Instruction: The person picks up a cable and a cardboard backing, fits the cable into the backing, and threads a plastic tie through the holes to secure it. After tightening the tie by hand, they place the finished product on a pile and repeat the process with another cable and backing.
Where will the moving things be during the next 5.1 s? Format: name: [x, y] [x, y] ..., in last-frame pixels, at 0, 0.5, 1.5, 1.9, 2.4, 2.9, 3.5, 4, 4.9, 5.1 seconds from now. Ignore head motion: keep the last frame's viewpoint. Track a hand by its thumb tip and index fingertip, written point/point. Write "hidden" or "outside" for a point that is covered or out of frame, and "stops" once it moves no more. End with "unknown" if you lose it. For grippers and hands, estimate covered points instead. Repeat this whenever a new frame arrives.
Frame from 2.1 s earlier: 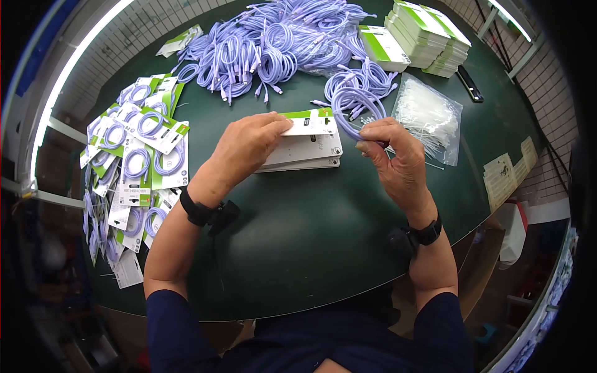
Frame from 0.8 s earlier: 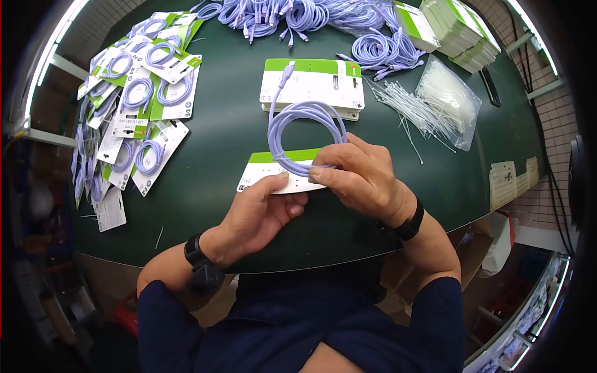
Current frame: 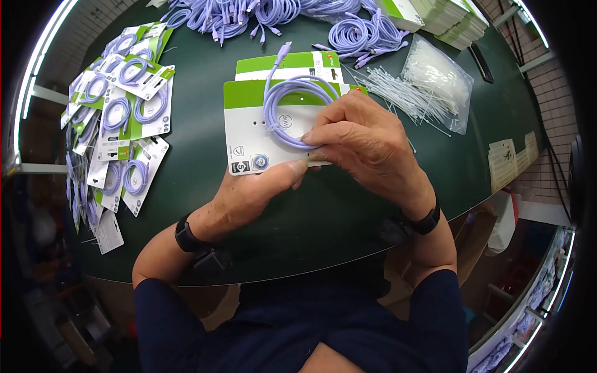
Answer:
green and white cardboard backing: [287, 126] [273, 120] [288, 122] [274, 99] [270, 95] [282, 124] [327, 199] [331, 220] [331, 226] [317, 188]
coiled lavender cable: [302, 112] [288, 116] [293, 117] [264, 92] [259, 90] [278, 124] [384, 241] [386, 264] [400, 260] [368, 203]
white plastic zip tie: [409, 141] [409, 141] [409, 141] [398, 137] [387, 134] [421, 74] [381, 87] [377, 163] [335, 171] [327, 159]
left hand: [299, 159]/[306, 138] [288, 120]/[285, 82] [279, 125]/[282, 104] [258, 98]/[259, 76] [250, 96]/[253, 90] [276, 138]/[272, 105] [299, 194]/[316, 174] [303, 212]/[325, 202] [313, 205]/[330, 196] [312, 193]/[322, 165]
right hand: [316, 157]/[312, 138] [301, 162]/[296, 142] [296, 157]/[294, 142] [393, 105]/[397, 99] [397, 154]/[407, 150] [431, 85]/[418, 81] [375, 94]/[374, 79] [346, 179]/[350, 155] [335, 181]/[323, 153] [406, 95]/[418, 65]

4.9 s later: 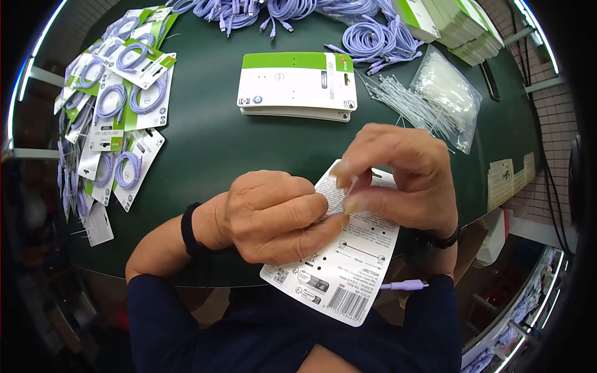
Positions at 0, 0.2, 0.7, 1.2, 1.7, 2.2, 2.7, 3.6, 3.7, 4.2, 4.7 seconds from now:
green and white cardboard backing: [338, 246] [326, 207] [332, 63] [345, 61] [343, 60] [340, 59] [345, 61] [351, 74] [349, 71] [346, 72] [353, 71]
coiled lavender cable: [403, 285] [377, 227] [323, 62] [344, 66] [343, 64] [340, 61] [342, 64] [361, 86] stops
white plastic zip tie: [349, 194] [343, 181] [324, 144] [339, 141] [337, 147] [341, 163] [342, 173] hidden hidden hidden [369, 131]
left hand: [320, 222]/[340, 217] [319, 211]/[336, 185] [314, 70]/[310, 69] [326, 73]/[315, 55] [325, 75]/[318, 57] [332, 73]/[329, 58] [329, 67]/[331, 60] [353, 109]/[358, 97] [353, 95]/[357, 90] [353, 97]/[353, 92] [353, 93]/[342, 75]
right hand: [347, 203]/[340, 176] [432, 122]/[450, 93] [346, 145]/[334, 133] [347, 143]/[343, 131] [337, 141]/[340, 138] [328, 161]/[331, 159] [325, 173]/[337, 173] [382, 103]/[381, 88] [387, 105]/[380, 87] [365, 148]/[359, 145] [369, 164]/[374, 156]

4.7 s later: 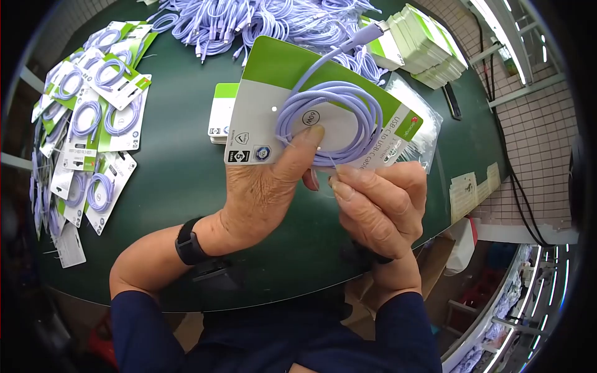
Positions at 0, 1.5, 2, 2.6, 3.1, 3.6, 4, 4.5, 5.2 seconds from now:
green and white cardboard backing: [319, 110] [318, 111] [322, 119] [323, 121] [323, 119] [328, 118] [359, 175] [354, 181] [362, 198]
coiled lavender cable: [329, 123] [329, 126] [327, 128] [325, 131] [321, 126] [325, 129] [362, 188] [360, 192] [358, 211]
white plastic zip tie: [331, 165] [319, 161] [310, 173] [308, 177] [312, 173] [320, 167] hidden hidden [368, 167]
left hand: [318, 131]/[309, 113] [318, 134]/[310, 116] [311, 149]/[314, 124] [313, 142]/[312, 125] [307, 135]/[308, 130] [315, 134]/[311, 128] [349, 186]/[350, 160] [345, 200]/[350, 167] [337, 215]/[349, 192]
right hand: [332, 193]/[336, 187] [322, 168]/[329, 163] [324, 171]/[321, 167] [318, 178]/[314, 168] [320, 170]/[320, 160] [340, 168]/[345, 167] [366, 140]/[349, 134] [346, 166]/[330, 157] [376, 154]/[399, 153]

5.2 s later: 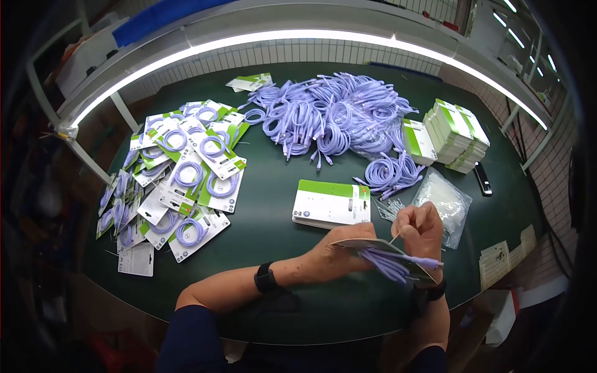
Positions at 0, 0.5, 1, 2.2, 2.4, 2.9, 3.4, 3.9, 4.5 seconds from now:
green and white cardboard backing: [390, 256] [349, 285] [347, 263] [352, 244] [350, 243] [349, 237] [350, 234] [349, 233] [345, 234]
coiled lavender cable: [387, 265] [350, 326] [355, 299] [344, 248] [347, 251] [346, 247] [350, 242] [351, 241] [343, 240]
white plastic zip tie: [395, 238] [366, 255] [363, 246] hidden hidden hidden [351, 229] stops
left hand: [374, 267]/[382, 253] [348, 285]/[348, 274] [348, 263]/[341, 252] [333, 244]/[347, 221] [334, 244]/[352, 226] [334, 248]/[350, 228] [337, 245]/[343, 235] stops
right hand: [399, 229]/[415, 227] [377, 242]/[400, 239] [383, 240]/[394, 230] [365, 238]/[368, 221] [358, 245]/[360, 232] [358, 244]/[358, 236] [362, 243]/[364, 235] [362, 245]/[364, 234] [357, 243]/[361, 232]

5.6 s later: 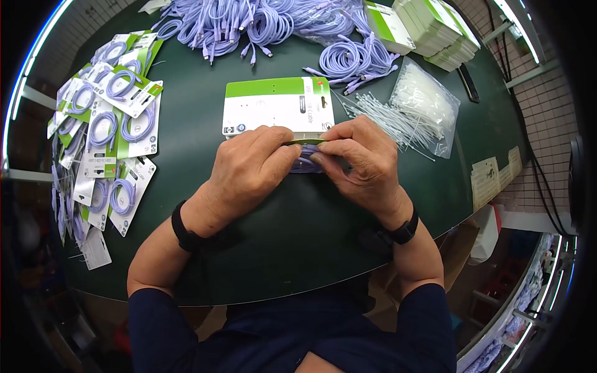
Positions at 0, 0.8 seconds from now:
coiled lavender cable: [304, 159] [291, 147]
left hand: [286, 156]/[292, 149] [270, 138]/[268, 132]
right hand: [320, 155]/[326, 147] [386, 126]/[391, 122]

